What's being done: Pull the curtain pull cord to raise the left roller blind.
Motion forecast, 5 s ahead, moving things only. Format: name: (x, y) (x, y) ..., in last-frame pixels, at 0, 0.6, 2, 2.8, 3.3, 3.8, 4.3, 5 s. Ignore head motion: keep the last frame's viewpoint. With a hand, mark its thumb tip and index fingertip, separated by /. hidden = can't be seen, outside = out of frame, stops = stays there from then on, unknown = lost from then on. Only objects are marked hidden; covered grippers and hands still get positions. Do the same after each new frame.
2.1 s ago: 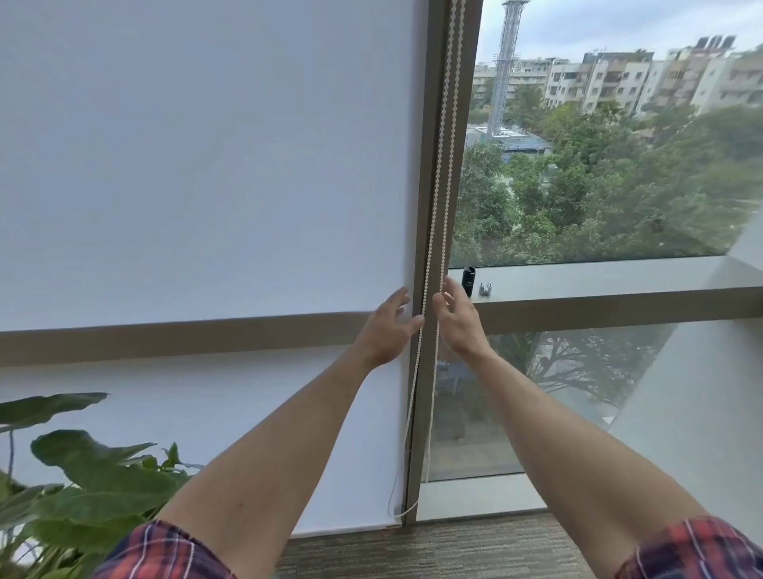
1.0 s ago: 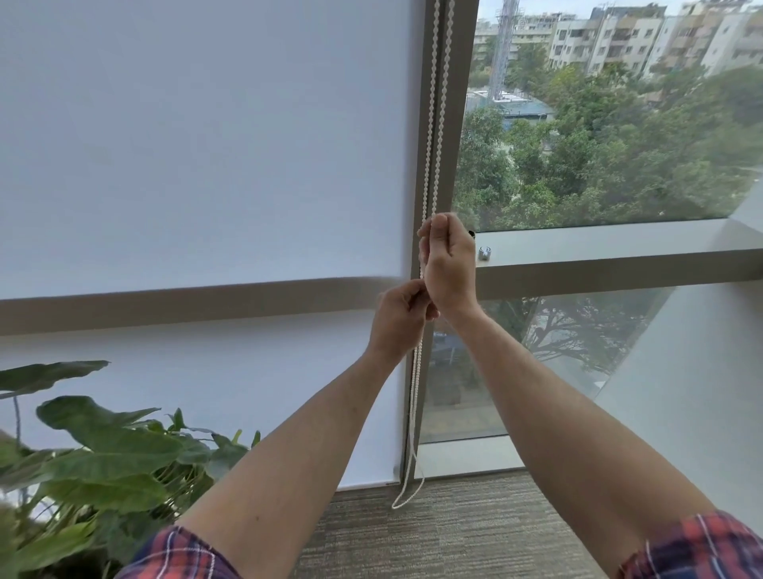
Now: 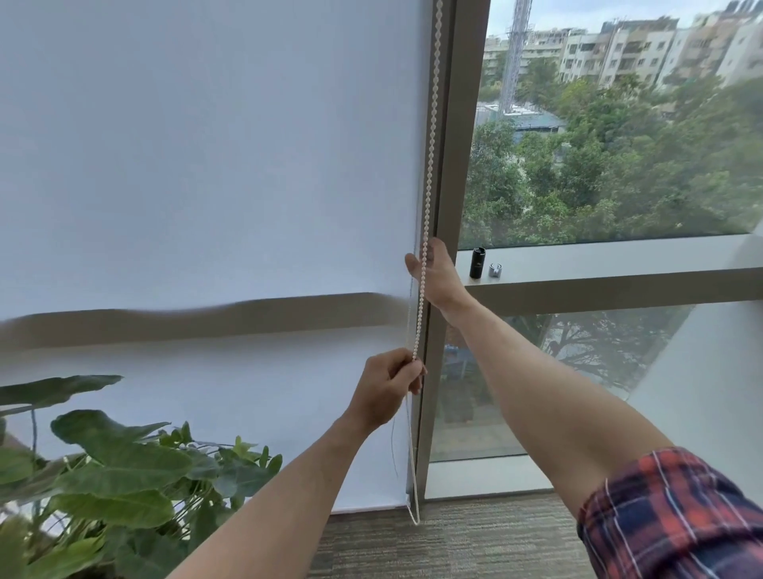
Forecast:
white beaded pull cord: (423, 275) (414, 279) (452, 287) (443, 320) (446, 305) (437, 324) (442, 304) (439, 315)
wide white roller blind: (209, 251) (209, 251) (240, 294) (214, 311) (209, 329) (202, 332) (203, 331) (182, 346)
left hand: (415, 363)/(420, 378) (397, 374)/(404, 390) (454, 301)/(472, 308) (435, 357)/(451, 390) (437, 392)/(451, 422) (418, 422)/(447, 435) (438, 308)/(472, 333) (433, 346)/(449, 381)
right hand: (407, 256)/(422, 242) (415, 250)/(408, 250) (442, 346)/(434, 374) (418, 432)/(416, 449) (451, 283)/(425, 310) (432, 353)/(421, 386) (430, 402)/(423, 434) (453, 281)/(418, 291)

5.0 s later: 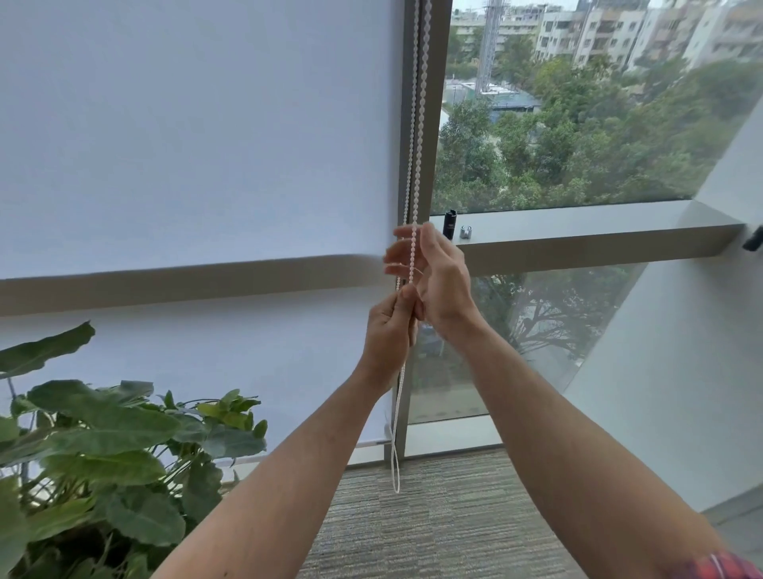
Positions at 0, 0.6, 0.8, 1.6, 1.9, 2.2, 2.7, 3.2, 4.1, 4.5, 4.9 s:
white beaded pull cord: (412, 260) (420, 250) (421, 272) (420, 255) (417, 256) (417, 257) (416, 259) (424, 255) (416, 240) (408, 253) (414, 252)
wide white roller blind: (200, 224) (199, 224) (206, 222) (212, 212) (211, 212) (206, 214) (205, 208) (213, 209) (218, 191) stops
left hand: (407, 287)/(422, 317) (416, 327)/(425, 353) (417, 352)/(418, 381) (418, 241)/(448, 256) (417, 230)/(434, 259) (413, 232)/(429, 259) (411, 303)/(426, 324) (417, 329)/(434, 352) (414, 242)/(439, 262) (404, 264)/(421, 287) (406, 299)/(425, 320)
right hand: (424, 225)/(393, 236) (417, 255)/(407, 287) (417, 293)/(409, 322) (412, 371)/(408, 397) (408, 367)/(407, 394) (409, 347)/(389, 353) (430, 228)/(399, 231) (424, 221)/(414, 245) (407, 347)/(406, 367) (431, 309)/(400, 318) (429, 186)/(393, 184)

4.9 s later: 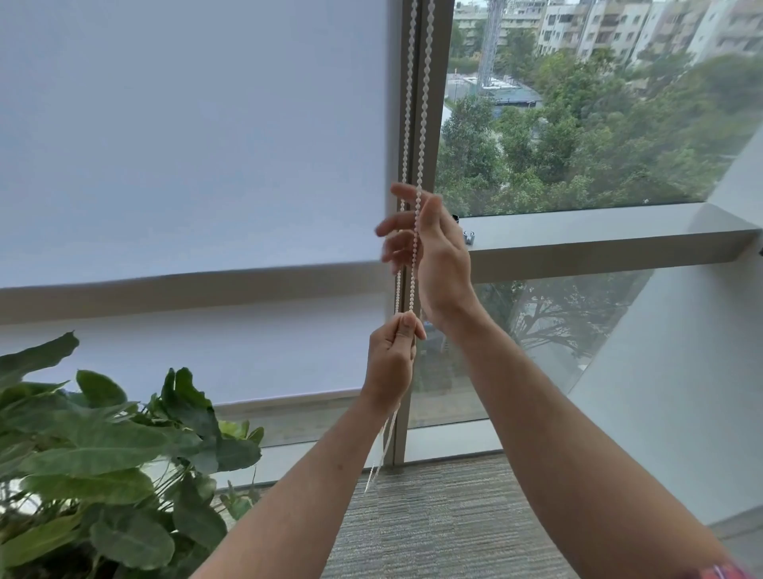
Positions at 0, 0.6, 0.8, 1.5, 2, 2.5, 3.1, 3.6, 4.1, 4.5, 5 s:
white beaded pull cord: (414, 265) (412, 269) (413, 276) (414, 265) (414, 283) (414, 259) (406, 254) (405, 264) (408, 270) (418, 238) (417, 247)
wide white roller blind: (199, 203) (194, 197) (194, 195) (182, 182) (176, 180) (176, 174) (173, 158) (171, 140) (178, 131) (166, 115) (153, 95)
left hand: (405, 315)/(425, 339) (399, 368)/(417, 386) (383, 342)/(403, 340) (409, 278)/(433, 311) (410, 320)/(429, 352) (413, 379)/(429, 408) (404, 241)/(437, 244) (402, 286)/(426, 319) (407, 339)/(423, 373) (417, 353)/(429, 381) (377, 268)/(408, 272)
right hand: (430, 197)/(390, 194) (409, 284)/(397, 310) (407, 319)/(400, 345) (399, 367)/(398, 390) (444, 259)/(405, 266) (412, 263)/(398, 296) (398, 343)/(395, 376) (399, 389)/(395, 416) (444, 278)/(409, 277) (416, 241)/(399, 271) (411, 276)/(394, 297)

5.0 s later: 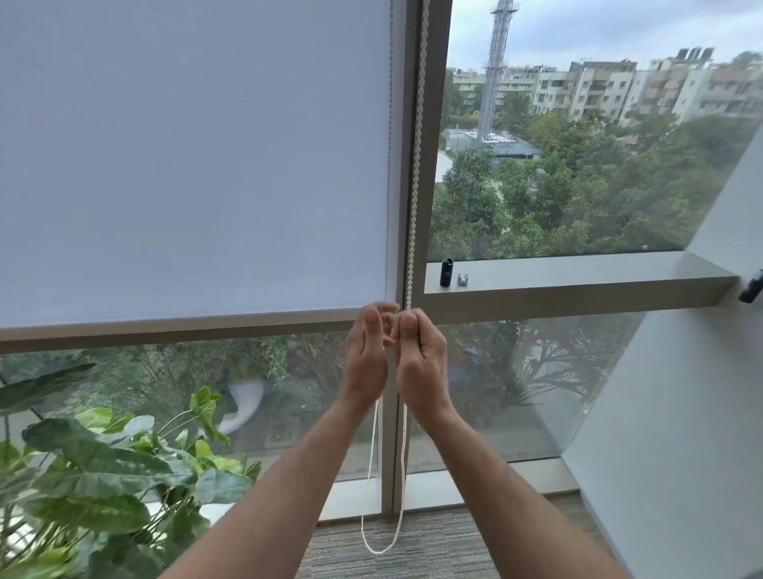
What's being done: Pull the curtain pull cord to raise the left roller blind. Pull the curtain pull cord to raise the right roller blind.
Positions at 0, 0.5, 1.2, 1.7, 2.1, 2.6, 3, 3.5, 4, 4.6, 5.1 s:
white beaded pull cord: (409, 286) (414, 281) (410, 282) (410, 286) (420, 245) (410, 277) (418, 212) (424, 177) (442, 45) outside outside
wide white roller blind: (200, 165) (202, 142) (199, 124) (190, 99) (179, 65) (160, 35) outside outside outside outside outside
left hand: (374, 304)/(402, 309) (411, 241)/(439, 253) (409, 311)/(425, 333) (403, 339)/(418, 361) (409, 373)/(428, 397) (408, 177)/(443, 192) (419, 190)/(445, 217) (416, 250)/(437, 280) (396, 202)/(430, 221) outside outside/(465, 55)
right hand: (404, 312)/(389, 330) (404, 383)/(400, 411) (427, 308)/(394, 329) (415, 181)/(388, 207) (416, 256)/(398, 286) (401, 317)/(387, 349) (457, 232)/(408, 245) outside (444, 21)/(415, 58) (412, 159)/(393, 202) outside

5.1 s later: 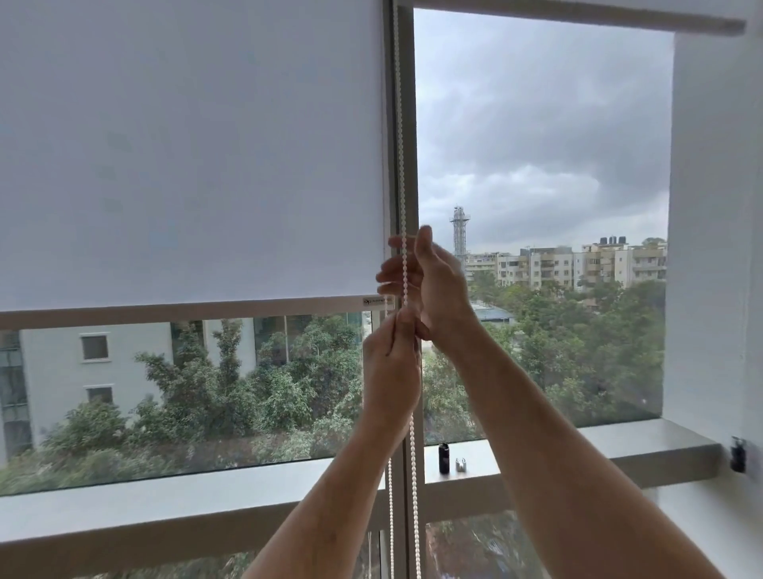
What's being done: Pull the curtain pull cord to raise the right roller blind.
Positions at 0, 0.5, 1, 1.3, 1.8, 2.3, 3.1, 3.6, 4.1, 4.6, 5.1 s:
white beaded pull cord: (405, 293) (412, 303) (407, 260) (412, 257) (417, 221) (411, 247) (411, 205) (409, 185) (409, 194) (406, 166) (409, 171)
wide white roller blind: (194, 159) (185, 146) (192, 109) (189, 73) (189, 40) (191, 24) outside outside outside outside outside
left hand: (406, 310)/(431, 339) (408, 326)/(437, 355) (390, 173)/(419, 189) (406, 180)/(428, 223) (420, 236)/(446, 275) (410, 271)/(434, 315) (406, 139)/(433, 156) (407, 208)/(437, 223) (409, 245)/(433, 269) (374, 144)/(403, 163) (402, 105)/(431, 105)
right hand: (423, 232)/(388, 249) (416, 197)/(396, 220) (402, 274)/(386, 303) (410, 320)/(394, 347) (439, 155)/(409, 173) (414, 145)/(390, 142) (407, 270)/(395, 294) (435, 143)/(403, 163) (411, 132)/(389, 119) (405, 209)/(389, 224) (414, 194)/(387, 229)

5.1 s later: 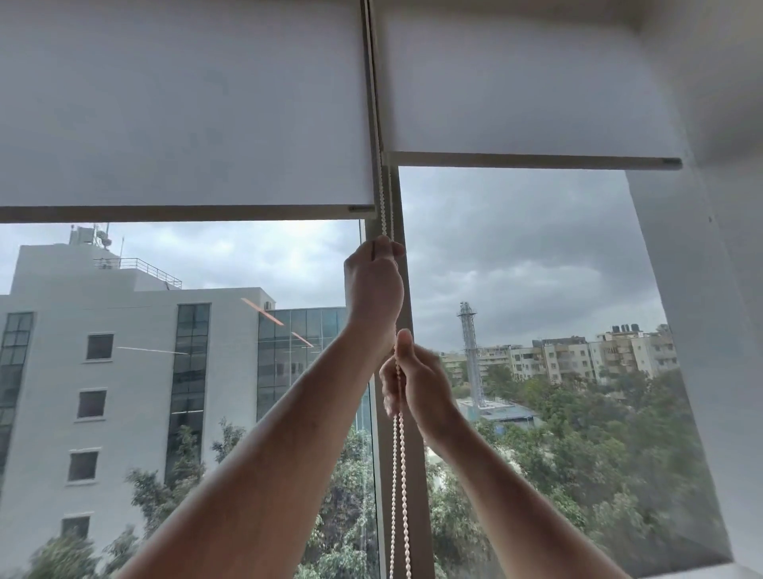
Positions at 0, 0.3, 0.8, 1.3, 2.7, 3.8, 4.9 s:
white beaded pull cord: (391, 310) (387, 282) (385, 282) (380, 234) (370, 231) (388, 174) (369, 172)
wide white roller blind: (185, 110) (164, 95) (148, 60) (140, 19) outside outside outside
left hand: (382, 255)/(406, 256) (386, 289)/(414, 302) (383, 315)/(398, 343) (340, 187)/(374, 214) (374, 261)/(400, 297) (387, 155)/(421, 170) (330, 164)/(369, 193)
right hand: (398, 330)/(372, 367) (420, 250)/(381, 277) (382, 230)/(358, 216) (377, 216)/(351, 227) (375, 167)/(355, 170) (413, 163)/(376, 228) (367, 179)/(338, 206)

